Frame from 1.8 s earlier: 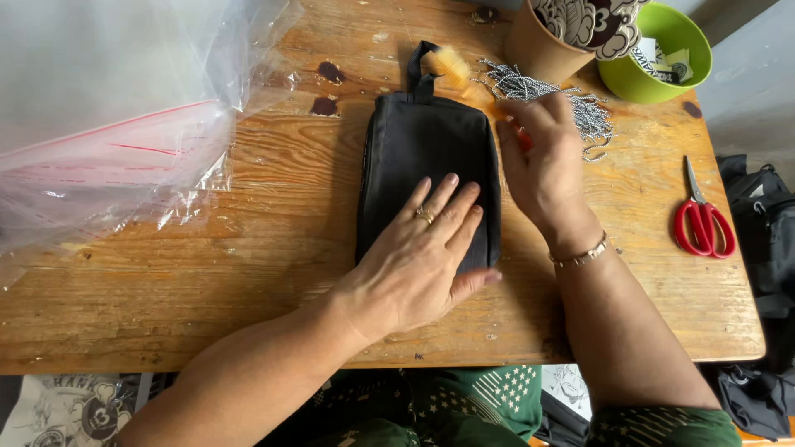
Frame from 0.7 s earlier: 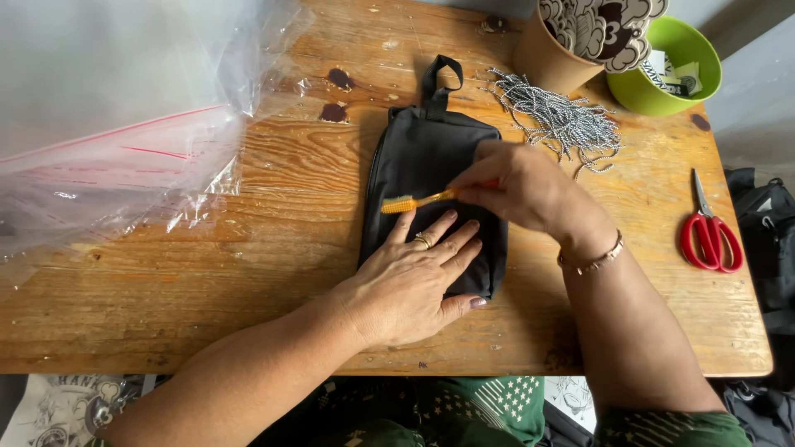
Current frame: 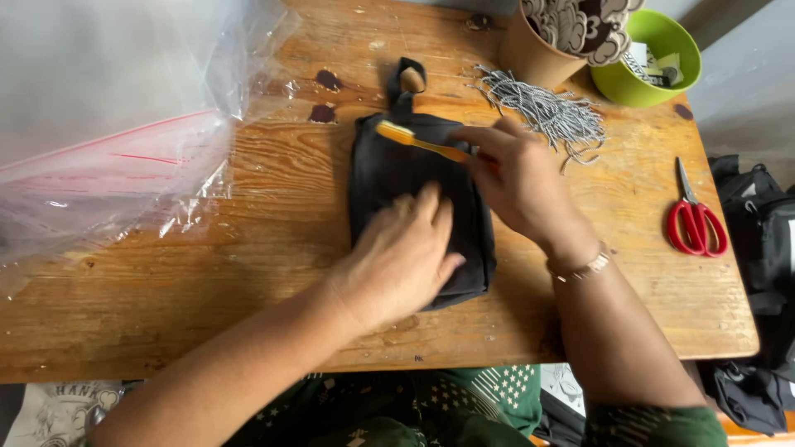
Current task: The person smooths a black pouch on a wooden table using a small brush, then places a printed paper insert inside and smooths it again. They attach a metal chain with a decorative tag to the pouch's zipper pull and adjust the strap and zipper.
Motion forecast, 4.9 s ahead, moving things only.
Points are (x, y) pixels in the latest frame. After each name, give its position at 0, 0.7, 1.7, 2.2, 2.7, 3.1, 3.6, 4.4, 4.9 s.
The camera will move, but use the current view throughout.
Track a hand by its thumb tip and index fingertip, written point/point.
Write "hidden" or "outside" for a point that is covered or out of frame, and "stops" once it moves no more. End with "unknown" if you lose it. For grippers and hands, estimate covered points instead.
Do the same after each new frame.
black zippered pouch with white printed patch: (420, 209) (414, 209) (396, 205) stops
orange toothbrush: (450, 151) (513, 140) (510, 209) (511, 196) (466, 172) (499, 173) (522, 214) (477, 187) (470, 181)
left hand: (454, 263)/(445, 202) (445, 244)/(433, 181) (440, 226)/(409, 167) (441, 225)/(411, 167) (436, 228)/(408, 170) (440, 226)/(410, 169) (440, 224)/(409, 167) (441, 223)/(410, 160) (443, 221)/(409, 159)
right hand: (463, 163)/(448, 131) (530, 142)/(519, 129) (521, 214)/(506, 214) (515, 197)/(519, 200) (482, 183)/(463, 179) (520, 184)/(498, 171) (552, 229)/(539, 234) (487, 200)/(469, 184) (467, 168)/(458, 160)

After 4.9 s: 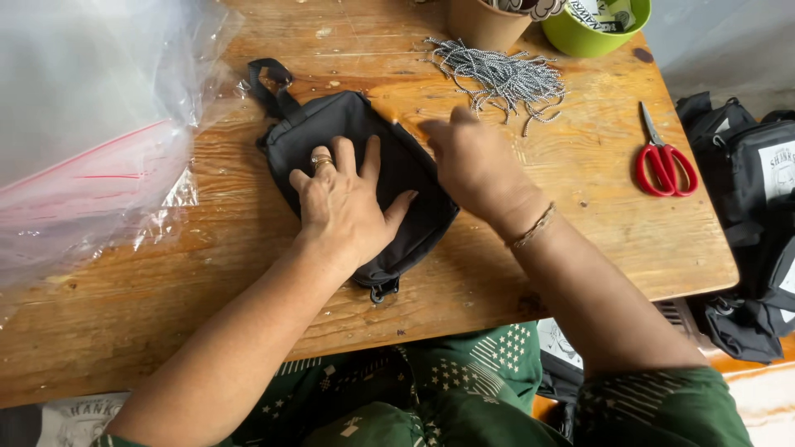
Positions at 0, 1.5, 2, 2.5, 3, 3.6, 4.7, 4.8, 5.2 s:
black zippered pouch with white printed patch: (361, 187) (420, 189) (414, 189) (401, 191) stops
orange toothbrush: (435, 154) (432, 177) (515, 137) (483, 144) (436, 213) (502, 182) (499, 134) (426, 168) (479, 125)
left hand: (412, 197)/(371, 142) (407, 216)/(363, 198) (403, 215)/(365, 200) (396, 214)/(361, 210) (390, 216)/(359, 214) (364, 218)/(346, 217) (355, 207)/(355, 205) (355, 210)/(354, 204) (360, 187)/(337, 170)
right hand: (429, 142)/(420, 135) (452, 203)/(417, 173) (532, 157)/(510, 134) (496, 170)/(469, 138) (457, 248)/(425, 214) (517, 206)/(499, 180) (505, 135)/(486, 110) (449, 187)/(402, 158) (469, 158)/(487, 124)

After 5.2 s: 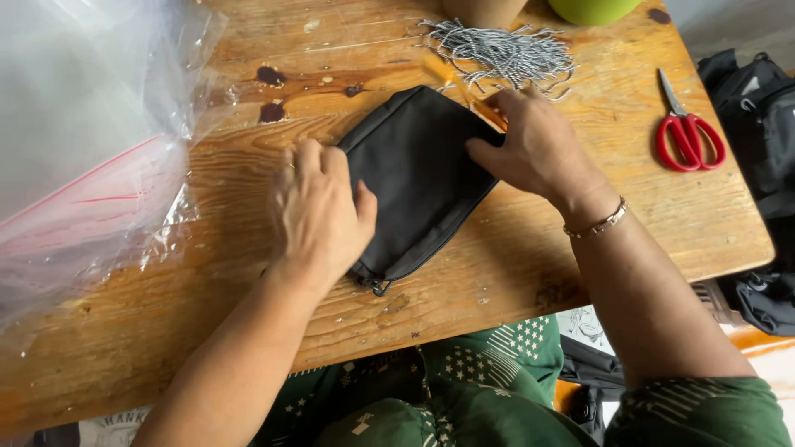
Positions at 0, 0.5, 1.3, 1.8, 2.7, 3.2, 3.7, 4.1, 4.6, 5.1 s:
black zippered pouch with white printed patch: (407, 184) (404, 64) (407, 175) (404, 178) (400, 195) (369, 202) (368, 204) (365, 203) (363, 199) (362, 195)
orange toothbrush: (482, 109) (579, 57) (432, 192) (463, 104) (511, 138) (407, 114) (451, 123) (501, 146) (479, 189) (529, 218)
left hand: (361, 186)/(336, 171) (272, 112)/(214, 77) (395, 222)/(316, 130) (390, 231)/(307, 138) (383, 242)/(357, 154) (421, 208)/(385, 147) (414, 214)/(384, 153) (412, 216)/(382, 154) (388, 198)/(376, 149) (438, 208)/(388, 188)
right hand: (473, 146)/(491, 107) (551, 47)/(585, 65) (446, 195)/(427, 187) (484, 118)/(461, 105) (525, 145)/(517, 129) (425, 125)/(397, 109) (471, 123)/(444, 112) (518, 144)/(497, 133) (497, 202)/(478, 184) (541, 238)/(527, 211)

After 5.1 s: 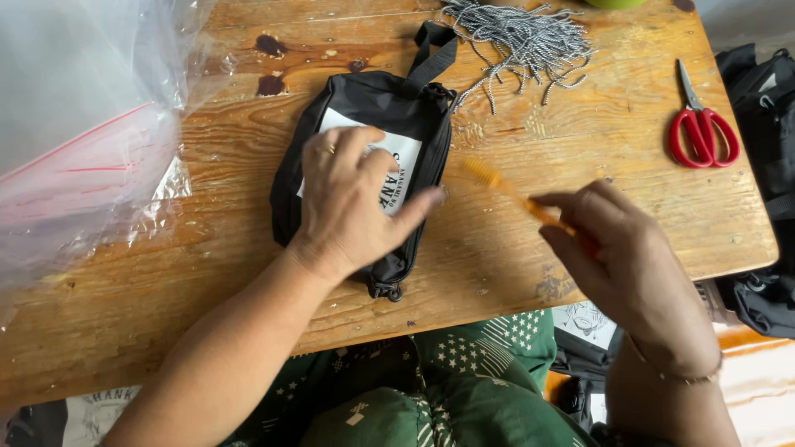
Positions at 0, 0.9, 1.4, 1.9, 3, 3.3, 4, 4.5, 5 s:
black zippered pouch with white printed patch: (363, 178) (357, 168) (359, 151) (357, 148) (365, 139) (363, 144) (347, 143) (349, 145) (352, 148)
orange toothbrush: (534, 209) (580, 143) (508, 138) (531, 153) stops
left hand: (441, 195)/(389, 172) (377, 166)/(367, 181) (372, 139)/(361, 160) (337, 116)/(350, 120) (338, 110)/(328, 138) (371, 129)/(363, 146) (354, 139)/(348, 154) (362, 148)/(359, 166) (383, 143)/(404, 117)
right hand: (546, 230)/(533, 201) (597, 157)/(586, 133) (505, 144)/(503, 114) (385, 191)/(356, 184) (419, 149)/(424, 131) (371, 189)/(387, 124) (355, 206)/(375, 201) (357, 244)/(361, 216) (370, 209)/(402, 221)

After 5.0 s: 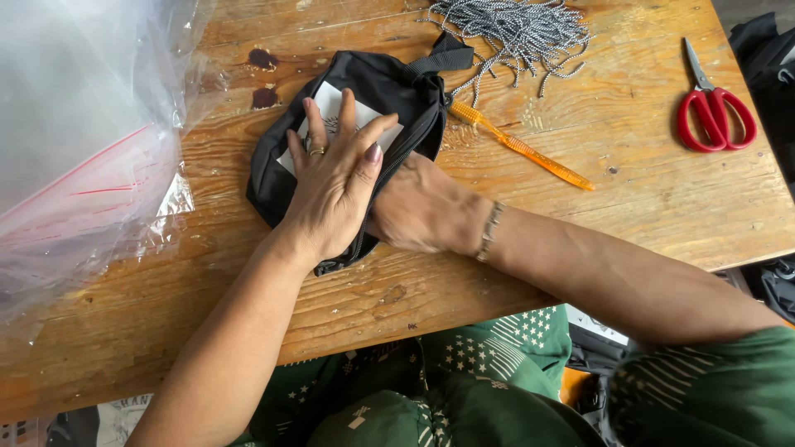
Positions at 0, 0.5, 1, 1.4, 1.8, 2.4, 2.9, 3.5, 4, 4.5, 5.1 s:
black zippered pouch with white printed patch: (347, 155) (338, 148) (350, 148) (348, 134) (336, 141) (334, 137) (343, 133) (352, 133) (361, 130) (347, 142) (356, 138)
orange toothbrush: (519, 147) (519, 147) (519, 147) (519, 147) (519, 147) (519, 147) (516, 141) (393, 176) (374, 158) (445, 110) (465, 149)
left hand: (374, 149)/(396, 121) (389, 163)/(401, 118) (402, 215)/(398, 132) (373, 205)/(349, 125) (369, 205)/(362, 141) (333, 206)/(333, 167) (320, 217)/(318, 166) (338, 206)/(325, 183) (328, 209)/(313, 191) (303, 120)/(302, 105) (354, 156)/(310, 86)
right hand: (370, 214)/(402, 224) (410, 211)/(366, 178) (418, 177)/(410, 156) (408, 185)/(393, 156) (383, 174)/(402, 180) (367, 205)/(376, 171) (528, 145)/(528, 139) (356, 212)/(344, 177) (344, 163)/(349, 161) (400, 135)/(398, 95) (397, 170)/(413, 93)

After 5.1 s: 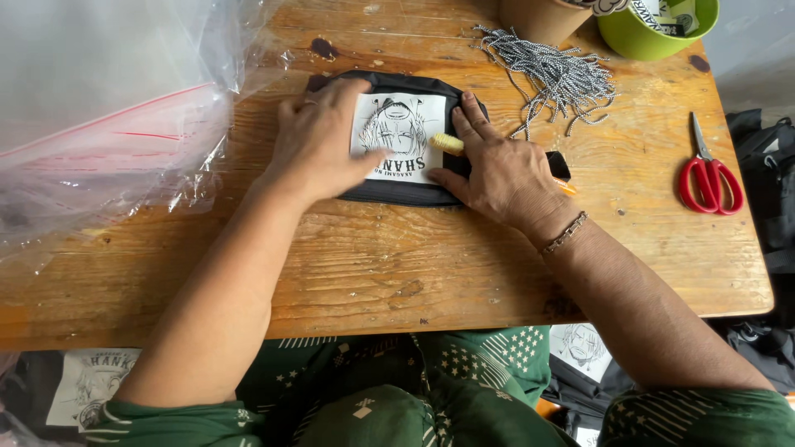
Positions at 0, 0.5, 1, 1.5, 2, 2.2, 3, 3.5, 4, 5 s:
black zippered pouch with white printed patch: (397, 139) (396, 144) (403, 152) (415, 155) (424, 146) (427, 144) (420, 165) (432, 179) (423, 172) (422, 162)
orange toothbrush: (504, 166) (511, 157) (509, 112) (524, 104) (541, 85) (543, 86) (532, 101) (505, 111) (511, 103) (514, 77)
left hand: (392, 155)/(365, 83) (354, 83)/(338, 86) (351, 90)/(340, 96) (336, 60)/(333, 92) (389, 103)/(336, 93) (388, 96)/(357, 52) (372, 92)/(359, 106) (407, 103)/(387, 114) (389, 85)/(370, 104) (385, 106)/(365, 100)
right hand: (430, 176)/(457, 110) (447, 178)/(451, 125) (463, 116)/(482, 99) (488, 101)/(500, 98) (497, 96)/(499, 69) (499, 94)/(504, 68) (492, 95)/(486, 91) (437, 129)/(452, 96) (450, 103)/(472, 107) (468, 74)/(494, 75)

